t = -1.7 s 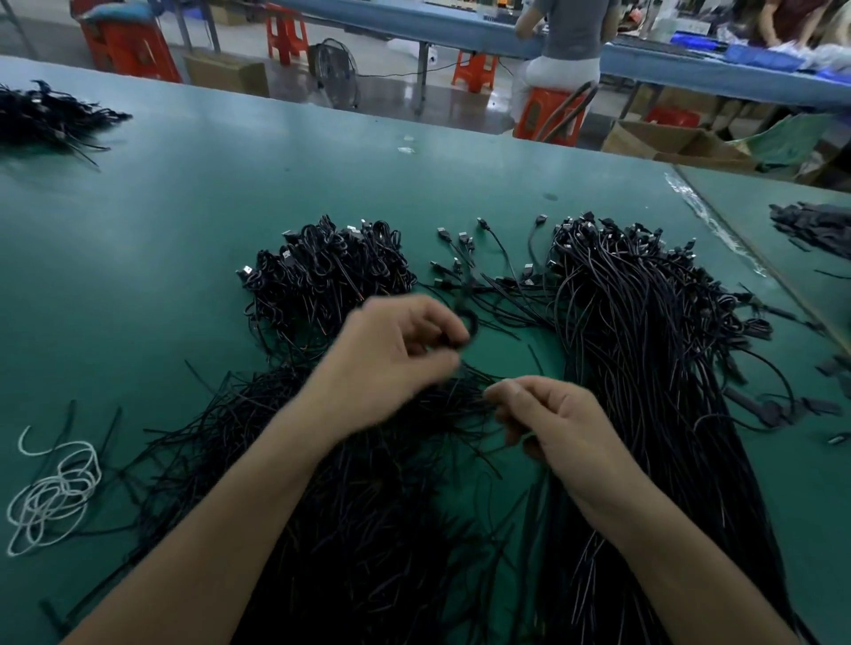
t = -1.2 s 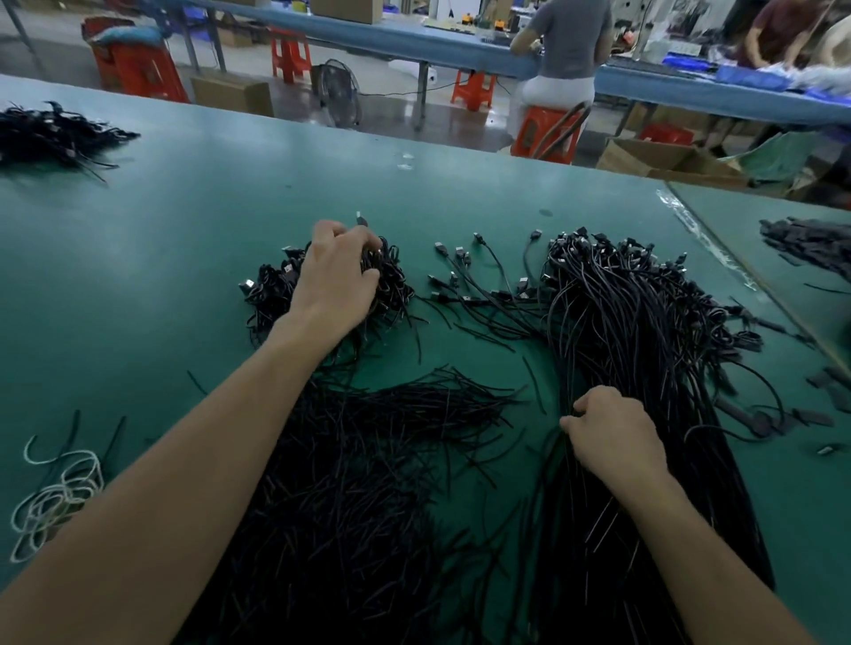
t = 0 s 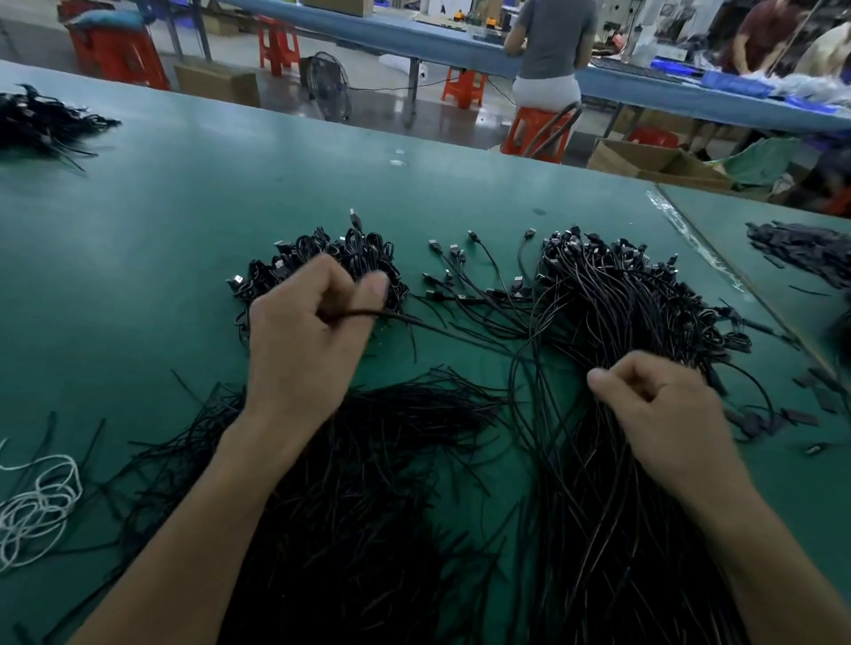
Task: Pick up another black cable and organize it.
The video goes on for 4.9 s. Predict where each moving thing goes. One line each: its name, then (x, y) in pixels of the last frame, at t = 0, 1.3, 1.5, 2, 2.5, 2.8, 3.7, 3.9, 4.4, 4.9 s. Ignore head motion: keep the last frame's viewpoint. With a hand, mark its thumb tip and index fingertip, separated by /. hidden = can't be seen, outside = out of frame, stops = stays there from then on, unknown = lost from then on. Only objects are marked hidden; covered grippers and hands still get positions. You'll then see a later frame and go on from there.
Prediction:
black USB cable: (465, 339) (455, 401) (447, 400) (431, 394) (438, 371) (428, 391) (445, 425) (437, 391) (385, 348) (389, 348)
left hand: (383, 273)/(352, 318) (467, 364)/(471, 430) (473, 334)/(464, 451) (432, 320)/(466, 332) (453, 309)/(417, 380) (444, 326)/(486, 345) (457, 359)/(495, 397) (441, 331)/(468, 411) (377, 289)/(389, 368) (379, 297)/(410, 374)
right hand: (590, 370)/(607, 407) (453, 402)/(463, 413) (468, 377)/(472, 387) (439, 417)/(439, 441) (467, 366)/(451, 392) (433, 432)/(423, 445) (454, 380)/(457, 381) (483, 338)/(472, 362) (459, 431)/(474, 446) (461, 411)/(472, 424)

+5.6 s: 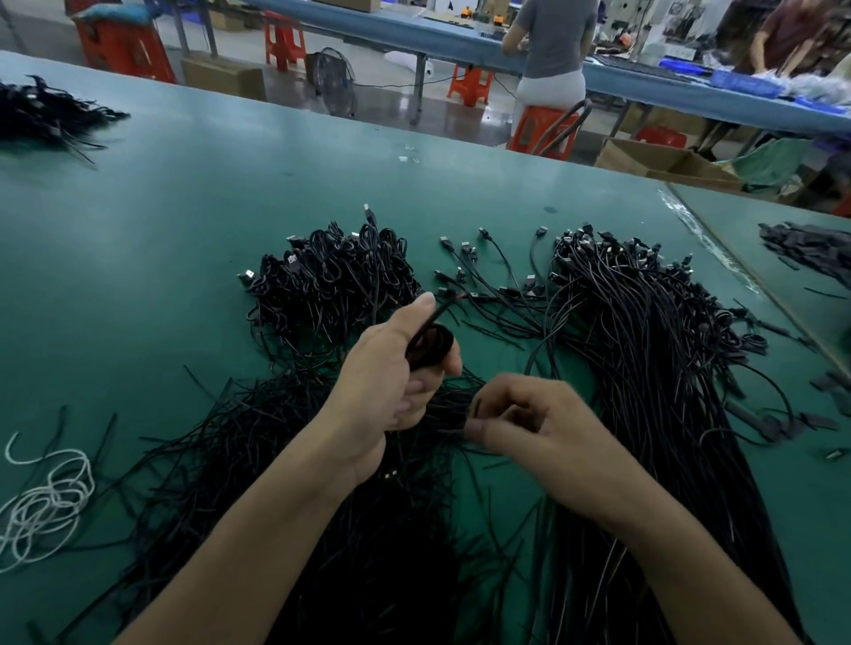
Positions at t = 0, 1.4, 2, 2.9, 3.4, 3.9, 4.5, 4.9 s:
black USB cable: (427, 348) (452, 363) (462, 434) (473, 435) (501, 361) (486, 371) (499, 360) (483, 384)
black twist tie: (475, 410) (456, 383) hidden hidden hidden hidden hidden hidden
left hand: (430, 296)/(456, 375) (440, 309)/(495, 356) (493, 360)/(478, 433) (491, 422)/(493, 436) (522, 368)/(533, 348) (456, 341)/(495, 300) (506, 376)/(481, 374) (458, 297)/(499, 367)
right hand: (457, 424)/(469, 426) (479, 386)/(472, 386) (478, 404)/(468, 408) (483, 403)/(473, 399) (519, 340)/(538, 343) (502, 385)/(530, 385) (503, 363)/(538, 371) (498, 388)/(532, 390)

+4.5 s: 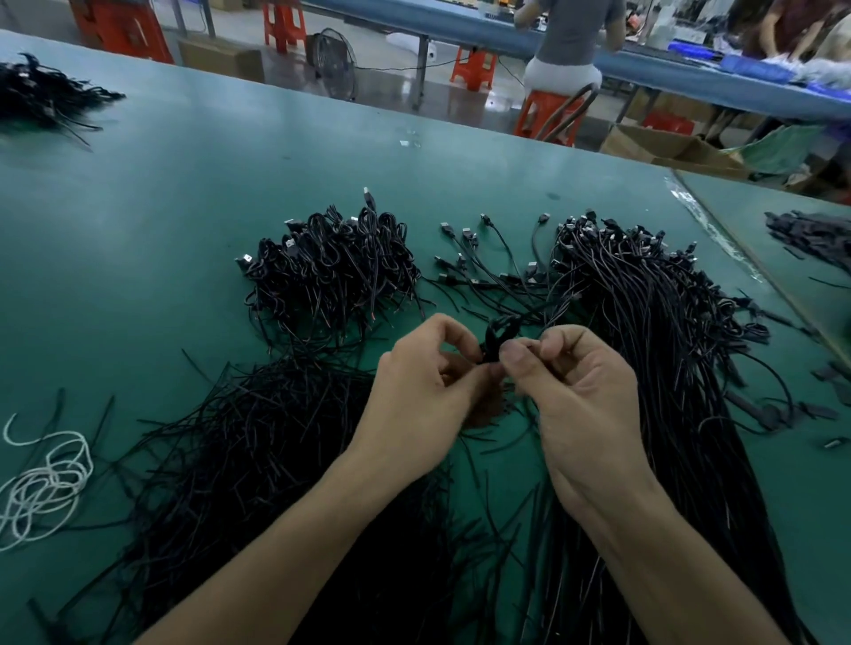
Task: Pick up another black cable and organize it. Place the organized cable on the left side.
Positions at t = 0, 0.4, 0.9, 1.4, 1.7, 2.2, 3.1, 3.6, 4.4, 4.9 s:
black USB cable: (497, 346) (480, 369) (523, 379) (475, 378) (429, 340) (344, 243) hidden hidden hidden hidden
black USB cable: hidden hidden hidden hidden hidden hidden (538, 404) (525, 342) (487, 391) (470, 383)
left hand: (504, 362)/(478, 360) (455, 280)/(496, 352) (521, 414)/(543, 387) (497, 326)/(496, 378) (456, 332)/(444, 357) (370, 194)/(337, 178) (502, 400)/(446, 407) (491, 329)/(438, 409) (514, 331)/(491, 444) (496, 330)/(519, 374)
right hand: (501, 348)/(536, 356) (496, 373)/(530, 375) (527, 342)/(572, 352) (497, 380)/(527, 382) (511, 374)/(514, 376) (527, 348)/(532, 360) (526, 422)/(513, 388) (555, 340)/(538, 360) (513, 347)/(518, 359) (467, 415)/(462, 432)

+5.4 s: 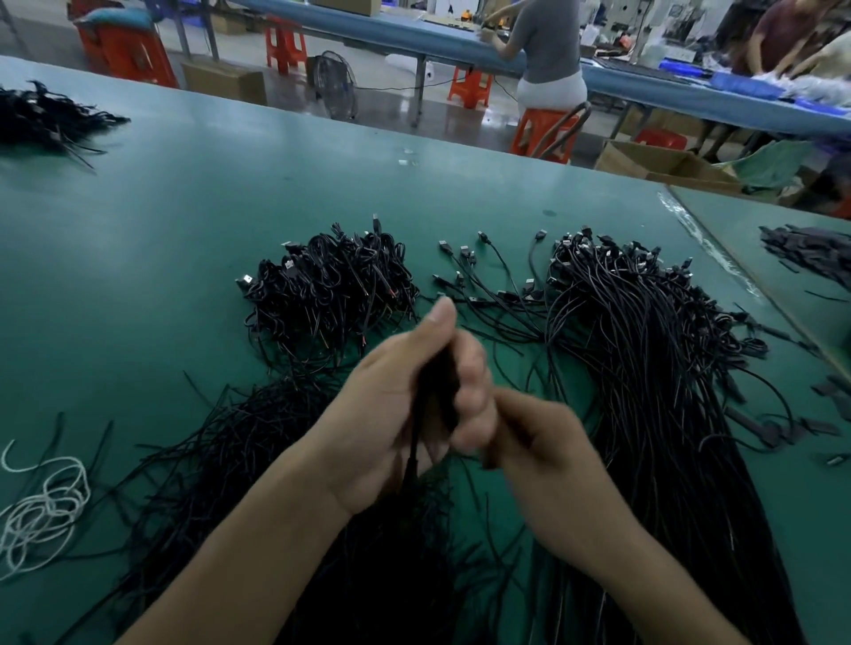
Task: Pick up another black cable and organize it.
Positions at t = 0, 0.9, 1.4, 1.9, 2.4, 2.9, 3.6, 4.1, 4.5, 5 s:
black USB cable: (436, 392) (476, 466) (480, 460) (403, 348) (405, 357) (462, 386) (479, 418) (466, 409) (477, 392) (440, 365)
black twist tie: hidden hidden hidden hidden hidden (482, 386) (461, 349) (465, 364) (479, 360) (454, 387)
left hand: (455, 300)/(480, 379) (519, 401)/(461, 478) (502, 362)/(537, 419) (399, 290)/(408, 378) (396, 310)/(425, 387) (460, 337)/(496, 370) (487, 362)/(530, 332) (456, 363)/(517, 314) (467, 332)/(496, 344) (421, 298)/(474, 370)
right hand: (462, 409)/(447, 442) (492, 439)/(492, 432) (489, 410)/(493, 412) (479, 426)/(480, 406) (494, 431)/(499, 435) (481, 395)/(472, 384) (479, 366)/(466, 384) (474, 371)/(474, 389) (483, 380)/(473, 379) (467, 396)/(461, 398)

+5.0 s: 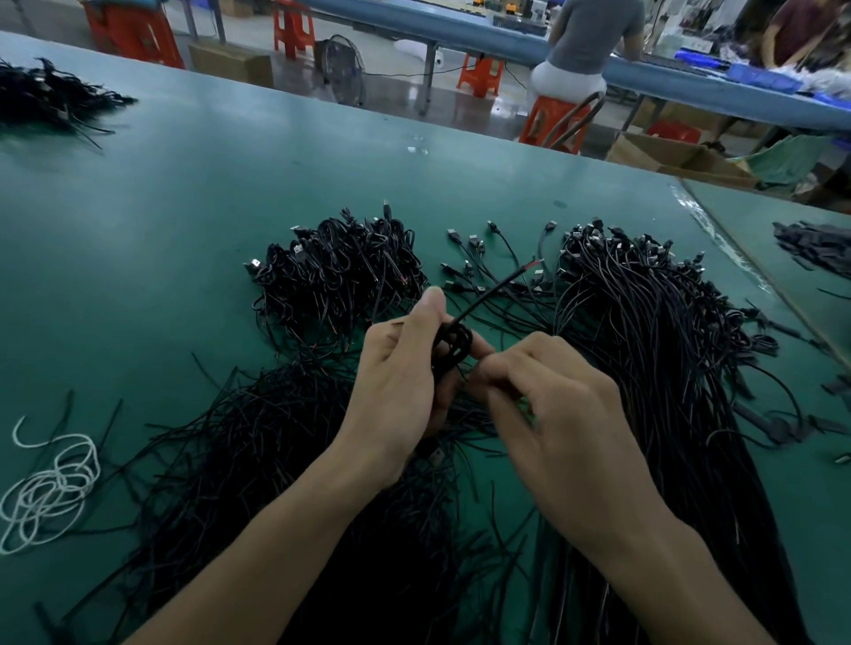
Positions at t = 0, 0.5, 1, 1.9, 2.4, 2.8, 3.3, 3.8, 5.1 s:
black USB cable: (451, 351) (464, 423) (476, 415) (484, 419) (473, 400) (479, 357) (514, 365) (520, 354) (506, 371)
black twist tie: (465, 374) (475, 376) (484, 377) hidden hidden hidden hidden hidden hidden
left hand: (434, 283)/(486, 357) (472, 316)/(492, 434) (487, 400)/(489, 420) (503, 383)/(531, 412) (481, 350)/(511, 369) (462, 299)/(505, 342) (537, 385)/(522, 362) (520, 393)/(529, 392) (510, 345)/(512, 419)
right hand: (477, 384)/(471, 385) (477, 391)/(468, 393) (500, 390)/(502, 394) (504, 402)/(488, 389) (493, 379)/(482, 365) (478, 366)/(523, 370) (525, 366)/(561, 369) (524, 367)/(555, 377) (516, 378)/(550, 392)

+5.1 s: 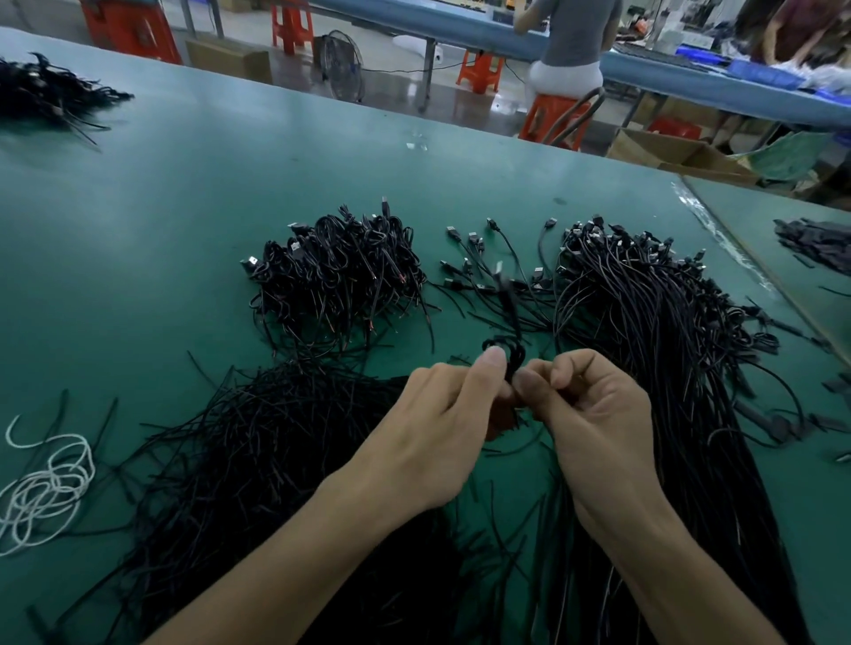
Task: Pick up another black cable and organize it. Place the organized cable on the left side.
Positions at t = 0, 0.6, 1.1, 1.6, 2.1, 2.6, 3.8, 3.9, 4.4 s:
black USB cable: (505, 370) (491, 380) (487, 362) (329, 238) hidden hidden hidden hidden hidden
black USB cable: hidden hidden hidden hidden (496, 373) (547, 294) (458, 391) (448, 378) (491, 405)
left hand: (509, 344)/(511, 418) (513, 384)/(504, 397) (499, 377)/(489, 364) (350, 219)/(334, 215) (503, 363)/(524, 325) (497, 305)/(493, 326) (489, 331)/(539, 358) (459, 303)/(512, 304) (519, 350)/(517, 459)
right hand: (515, 377)/(549, 391) (509, 393)/(539, 402) (511, 396)/(528, 399) (537, 366)/(531, 347) (489, 384)/(467, 392) (623, 315)/(584, 331) (482, 406)/(451, 414) (455, 426)/(443, 447) (512, 379)/(518, 387)

